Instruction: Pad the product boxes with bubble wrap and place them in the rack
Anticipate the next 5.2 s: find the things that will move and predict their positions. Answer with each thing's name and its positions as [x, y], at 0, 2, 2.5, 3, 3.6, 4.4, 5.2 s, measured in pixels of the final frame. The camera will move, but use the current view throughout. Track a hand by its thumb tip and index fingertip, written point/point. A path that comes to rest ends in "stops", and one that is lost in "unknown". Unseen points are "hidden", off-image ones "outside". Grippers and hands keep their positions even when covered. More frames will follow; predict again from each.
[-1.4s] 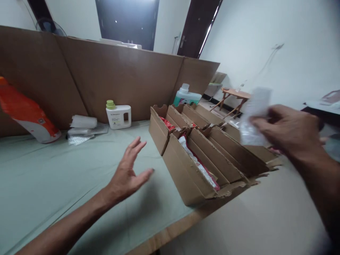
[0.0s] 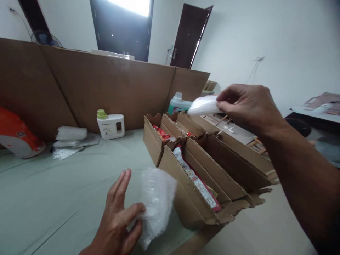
open cardboard box with white-and-red packet: [192, 186] [192, 186] [192, 186] [192, 186] [192, 186] outside [84, 179]
crumpled bubble wrap: [156, 204] [35, 212] [34, 142] stops
folded bubble wrap strip: [205, 106] [162, 109] [95, 141] [96, 139] [87, 140] stops
clear bubble wrap strip: [66, 152] [66, 152] [66, 152] [75, 150] [67, 159] hidden hidden
left hand: [134, 214]/[141, 211] [34, 219]/[45, 204] [64, 168]/[65, 149] [73, 159]/[70, 146] [58, 196]/[65, 179] outside [39, 224]/[49, 202]
right hand: [215, 106]/[211, 105] [164, 108]/[168, 110] [98, 150]/[99, 136] [88, 152]/[89, 143] [118, 183]/[120, 164] [59, 250]/outside [104, 197]/[114, 188]

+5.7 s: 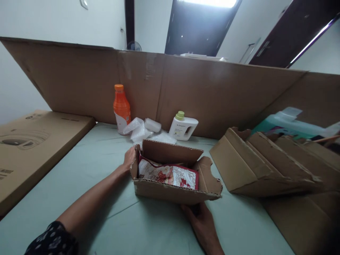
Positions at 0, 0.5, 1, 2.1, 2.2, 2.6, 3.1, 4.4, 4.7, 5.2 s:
open cardboard box with white-and-red packet: [173, 177] [173, 176] [168, 177] [168, 177] [168, 177] [168, 177] [168, 177] [168, 177] [167, 170] [168, 170]
clear bubble wrap strip: hidden [103, 193] outside [154, 247] [149, 247] outside [163, 236] [161, 236] [161, 236] outside
right hand: [183, 202]/[186, 197] [181, 201]/[185, 193] outside [149, 244]/[143, 245] [166, 242]/[161, 240] outside outside/[203, 241] [193, 214]/[197, 196] [188, 200]/[186, 189] outside

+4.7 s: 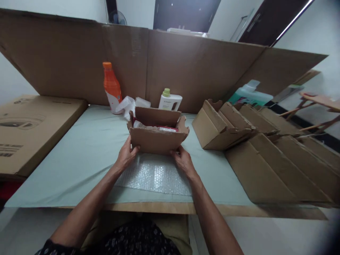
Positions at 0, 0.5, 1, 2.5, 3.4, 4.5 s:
clear bubble wrap strip: [154, 176] [157, 184] [154, 216] [149, 185] [149, 193] hidden
left hand: [136, 149]/[134, 137] [116, 169]/[118, 167] [142, 182]/[154, 170] [141, 199]/[146, 187] [148, 193]/[149, 185] [131, 142]/[125, 127]
right hand: [173, 153]/[172, 149] [189, 193]/[187, 188] unknown

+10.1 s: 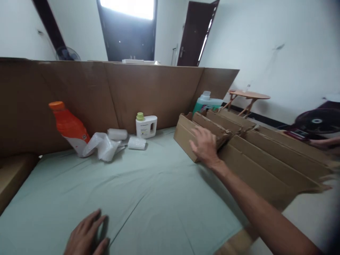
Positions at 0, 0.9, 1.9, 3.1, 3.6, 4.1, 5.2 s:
open cardboard box with red packet: [194, 137] [141, 186] [140, 184] [134, 185] [131, 159] [129, 156] [130, 156]
folded bubble wrap strip: [137, 143] [137, 143] [137, 143] [137, 143] [137, 143] [137, 143] [163, 240]
right hand: [190, 141]/[188, 132] [184, 172]/[174, 165] [173, 162]/[171, 158] [173, 210]/[172, 194] [154, 170]/[153, 163] [154, 171]/[152, 163] [176, 216]/[173, 201]

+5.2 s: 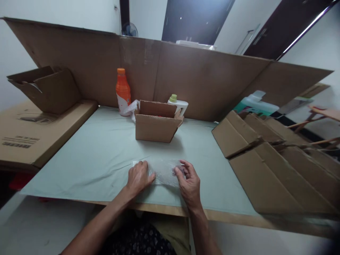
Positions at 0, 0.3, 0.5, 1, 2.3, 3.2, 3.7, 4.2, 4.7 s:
folded bubble wrap strip: [162, 172] [158, 172] [152, 168] [152, 172] [156, 189] [154, 164] [155, 167] [152, 178] [152, 178]
left hand: [155, 173]/[151, 171] [128, 165]/[127, 168] [111, 164]/[110, 165] [139, 178]/[140, 165] [132, 194]/[148, 182] [148, 190]/[151, 172] [146, 177]/[148, 168] [140, 132]/[137, 121] [139, 153]/[139, 141]
right hand: [176, 167]/[177, 160] [185, 166]/[186, 162] [188, 164]/[191, 159] [150, 179]/[147, 168] [164, 221]/[155, 212] [158, 184]/[153, 183] [158, 189]/[153, 181] [169, 137]/[171, 132] [164, 162]/[165, 151]

